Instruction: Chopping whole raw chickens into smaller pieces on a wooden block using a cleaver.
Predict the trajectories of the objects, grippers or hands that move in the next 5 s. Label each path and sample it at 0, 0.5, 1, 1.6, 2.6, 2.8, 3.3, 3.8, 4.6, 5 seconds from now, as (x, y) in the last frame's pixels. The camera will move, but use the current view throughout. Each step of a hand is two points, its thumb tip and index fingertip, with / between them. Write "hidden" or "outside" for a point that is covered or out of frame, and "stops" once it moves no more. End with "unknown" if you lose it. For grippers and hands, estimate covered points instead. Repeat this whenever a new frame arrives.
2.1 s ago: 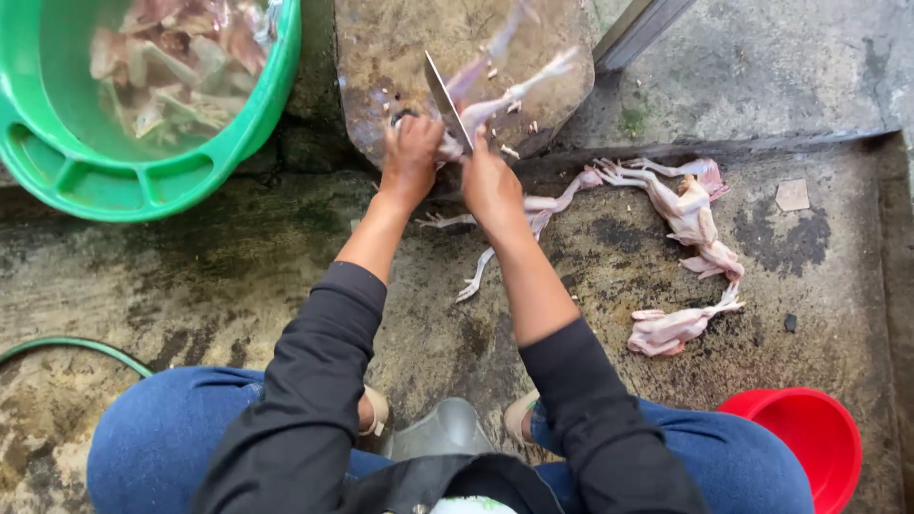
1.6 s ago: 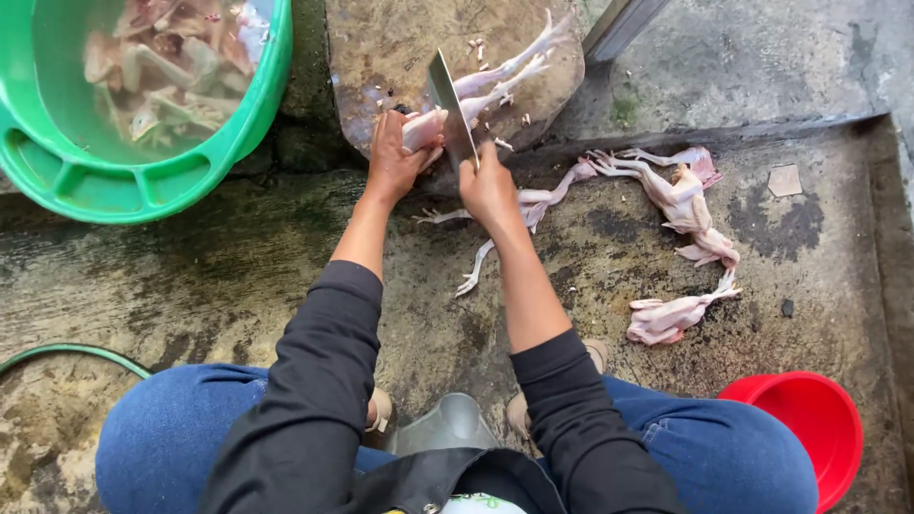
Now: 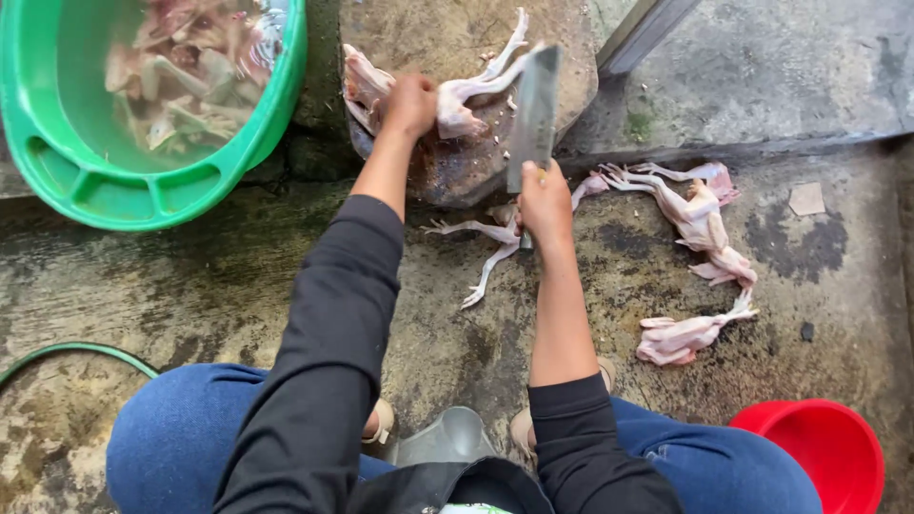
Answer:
steel cleaver: (534, 114) (525, 82) (461, 126) (449, 82) (470, 159) (469, 118) (447, 141) (499, 121) (453, 127) (456, 135)
raw chicken leg: (486, 71) (437, 76) (397, 137) (402, 139) (424, 151) (423, 150) (410, 163) (436, 158) (418, 164) (425, 182)
raw chicken leg: (468, 100) (471, 103) (440, 130) (433, 119) (482, 133) stops
left hand: (434, 94)/(435, 90) (448, 97)/(428, 84) (414, 143)/(412, 145) (419, 146)/(415, 140) (429, 155)/(411, 146) (417, 163)/(407, 158) (414, 167)/(406, 156) (449, 136)/(436, 133) (416, 166)/(409, 164) (435, 182)/(424, 182)
right hand: (524, 165)/(526, 169) (516, 146)/(520, 143) (470, 177)/(484, 178) (460, 149)/(473, 150) (481, 189)/(488, 186) (483, 177)/(494, 180) (468, 174)/(477, 185) (506, 164)/(509, 162) (468, 180)/(479, 184) (473, 174)/(483, 177)

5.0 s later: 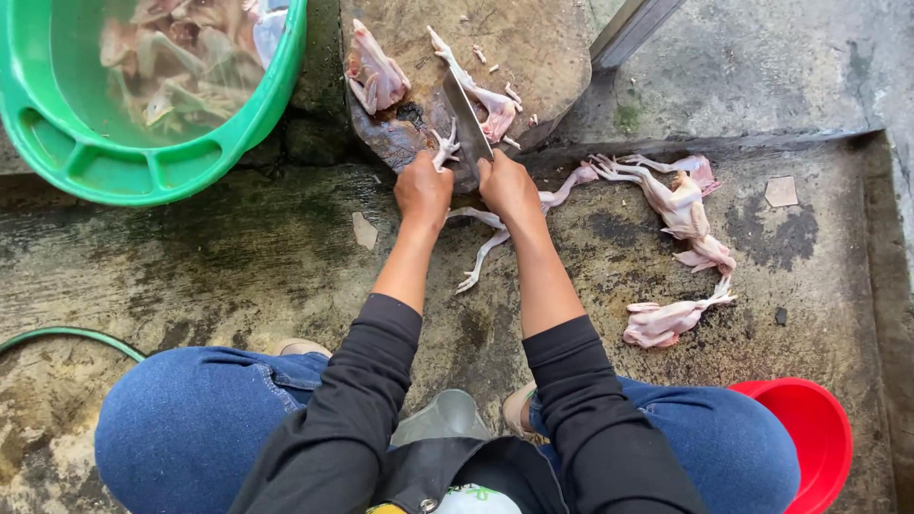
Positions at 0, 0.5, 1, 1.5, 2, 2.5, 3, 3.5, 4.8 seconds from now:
steel cleaver: (466, 121) (449, 127) (459, 134) (554, 88) (567, 98) (501, 46) (466, 108) (444, 108) (443, 98)
raw chicken leg: (433, 168) (417, 166) (374, 143) hidden hidden hidden hidden hidden hidden
raw chicken leg: (496, 109) (496, 109) (496, 109) (496, 109) (463, 88) (400, 157) (395, 157) (405, 143) (419, 182)
left hand: (442, 168)/(432, 168) (421, 160)/(410, 166) (370, 123)/(369, 128) (486, 106)/(468, 102) (455, 95)/(454, 103) (405, 155)/(422, 168) (401, 155)/(419, 160) (408, 143)/(401, 150) (423, 188)/(411, 193)
right hand: (480, 159)/(490, 164) (464, 172)/(472, 175) (469, 173)/(480, 177) (541, 137)/(539, 142) (559, 139)/(555, 144) (492, 101)/(498, 103) (481, 145)/(490, 143) (459, 151)/(468, 153) (454, 138)/(463, 140)

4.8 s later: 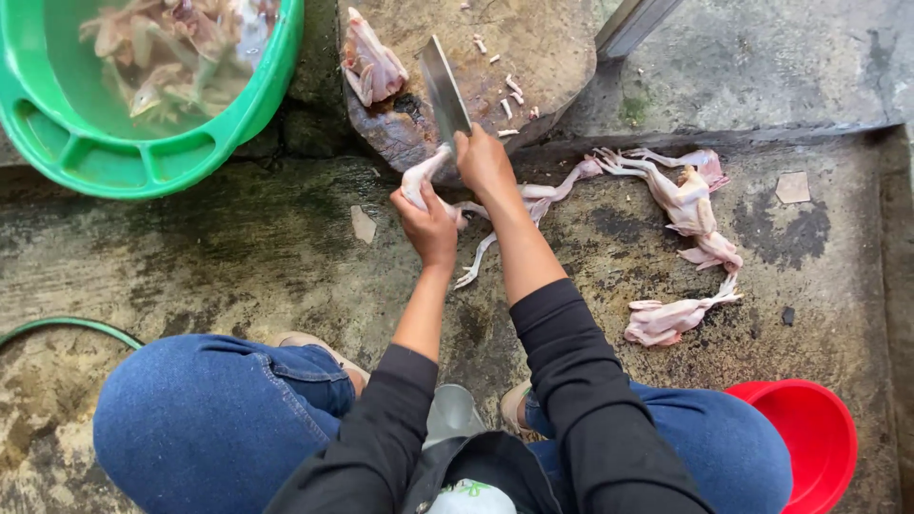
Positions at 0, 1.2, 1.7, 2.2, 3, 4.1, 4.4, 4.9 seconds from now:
steel cleaver: (446, 93) (498, 67) (508, 66) (496, 56) (495, 50) (499, 40) (461, 68) (468, 59)
raw chicken carcass: (371, 63) (371, 63) (371, 63) (377, 100) (469, 119) (453, 85) (442, 85) (448, 95)
raw chicken leg: (420, 180) (491, 162) hidden hidden hidden hidden hidden hidden
left hand: (426, 185)/(413, 190) (479, 154)/(482, 146) outside (399, 86)/(358, 74) (476, 130)/(446, 93) (441, 98)/(443, 91) (430, 104)/(436, 97) (426, 110)/(427, 100)
right hand: (457, 134)/(466, 136) (508, 106)/(519, 111) (511, 102)/(522, 109) (503, 107)/(513, 107) (499, 100)/(509, 98) (496, 68)/(504, 76) (479, 128)/(485, 135) (478, 112)/(487, 116)

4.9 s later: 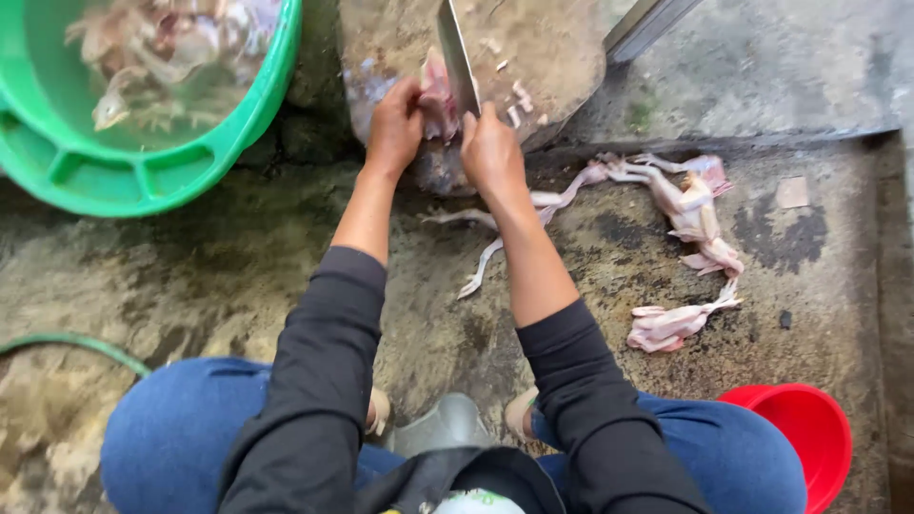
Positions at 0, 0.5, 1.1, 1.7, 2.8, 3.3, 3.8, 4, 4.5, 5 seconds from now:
steel cleaver: (458, 60) (459, 51) (470, 34) (545, 52) (516, 67) (521, 63) (523, 58) (522, 50) (567, 58) (440, 74)
raw chicken carcass: (438, 97) (443, 92) (425, 105) (464, 101) hidden hidden hidden hidden hidden hidden
raw chicken carcass: (543, 206) (543, 206) (543, 206) (543, 206) (543, 206) (545, 219) (547, 47) (465, 41) (511, 28) (491, 101)
left hand: (415, 110)/(416, 100) (413, 104)/(412, 101) (392, 98)/(392, 97) (473, 131)/(441, 80) (482, 159)/(480, 162) (470, 230)/(474, 221) (490, 2)/outside (414, 84)/(384, 65) (475, 58)/(473, 47) (432, 130)/(422, 125)
right hand: (469, 114)/(478, 118) (469, 118)/(479, 94) (472, 59)/(478, 59) (545, 90)/(551, 93) (523, 102)/(533, 102) (524, 102)/(535, 104) (527, 101)/(537, 101) (524, 99)/(534, 99) (555, 95)/(559, 93) (470, 126)/(479, 115)

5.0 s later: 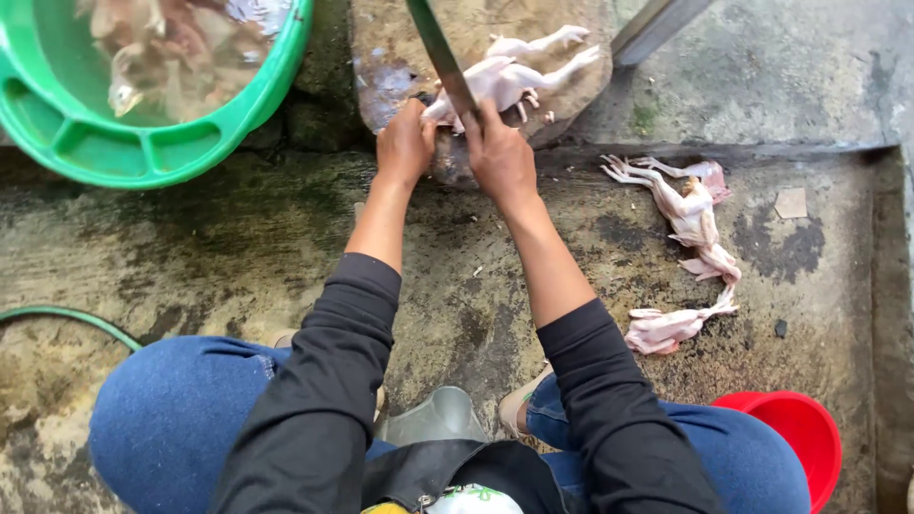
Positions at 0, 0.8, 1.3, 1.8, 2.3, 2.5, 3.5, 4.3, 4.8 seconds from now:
steel cleaver: (443, 60) (456, 64) (455, 106) (483, 116) (463, 115) (484, 117) (502, 99) (467, 49) (539, 47)
raw chicken carcass: (493, 86) (456, 109) (488, 93) (504, 75) (504, 75) (504, 75) (479, 89) (471, 105) (460, 105)
chicken head and neck: (433, 114) (431, 133) (432, 151) (398, 110) (420, 125) (340, 101) hidden hidden hidden
raw chicken leg: (514, 49) (495, 54) (509, 53) (527, 31) (527, 31) (527, 31) (507, 46) (518, 69) (502, 78)
raw chicken leg: (540, 80) (524, 88) (532, 92) (548, 68) (548, 68) (548, 68) (536, 66) (542, 104) (495, 116)
left hand: (433, 118)/(423, 113) (426, 139)/(416, 131) (428, 132)/(416, 135) (389, 101)/(393, 110) (431, 131)/(420, 128) (334, 84)/(330, 87) (464, 129)/(459, 100) (455, 132)/(457, 97) (449, 129)/(445, 95)
right hand: (471, 114)/(480, 103) (474, 108)/(487, 112) (478, 147)/(488, 141) (504, 169)/(512, 165) (482, 155)/(491, 157) (496, 163)/(504, 170) (505, 148)/(511, 151) (488, 103)/(494, 102) (533, 86)/(536, 82)

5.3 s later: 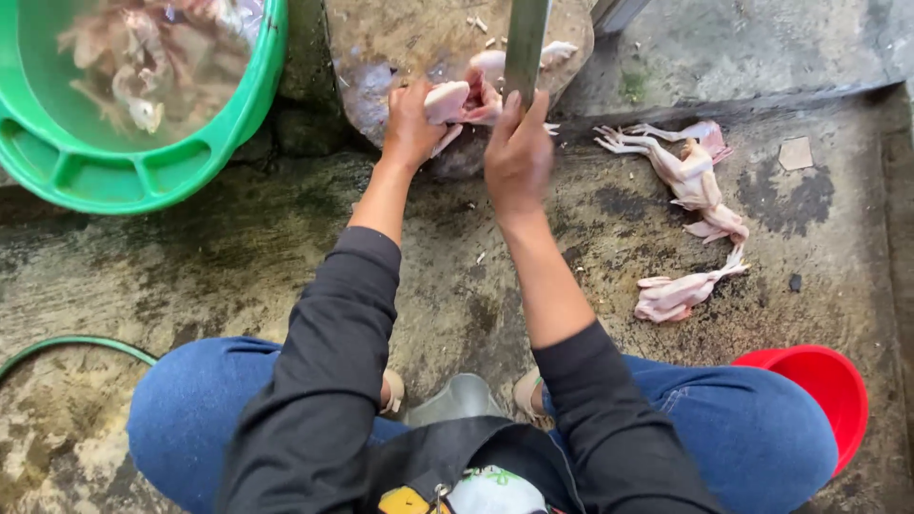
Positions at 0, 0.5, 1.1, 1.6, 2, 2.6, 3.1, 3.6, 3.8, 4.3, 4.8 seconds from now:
steel cleaver: (526, 50) (498, 63) (527, 46) (462, 63) (463, 31) (469, 46) (506, 61) (513, 57) (497, 91) (450, 110) (542, 49)
raw chicken carcass: (447, 103) (339, 65) stops
raw chicken leg: (490, 64) (480, 63) (433, 32) (403, 110) (411, 96) (417, 97) (416, 140) (415, 154) (408, 147) (404, 147) (458, 128)
raw chicken leg: (488, 109) (513, 105) (481, 62) (440, 92) (445, 76) (478, 67) (489, 51) stops
left hand: (445, 122)/(434, 87) (406, 43)/(375, 9) (443, 60)/(433, 54) (421, 108)/(407, 107) (427, 100)/(415, 102) (422, 106)/(409, 106) (421, 140)/(413, 139) (418, 158)/(412, 163) (413, 155)/(403, 160) (407, 152)/(393, 147) (465, 111)/(451, 105)
right hand: (493, 119)/(503, 113) (496, 131)/(503, 126) (518, 106)/(520, 109) (474, 135)/(481, 131) (474, 101)/(484, 102) (478, 100)/(488, 102) (514, 114)/(524, 119) (513, 127)/(516, 139) (503, 146)/(515, 152) (469, 157)/(481, 159) (545, 96)/(548, 100)

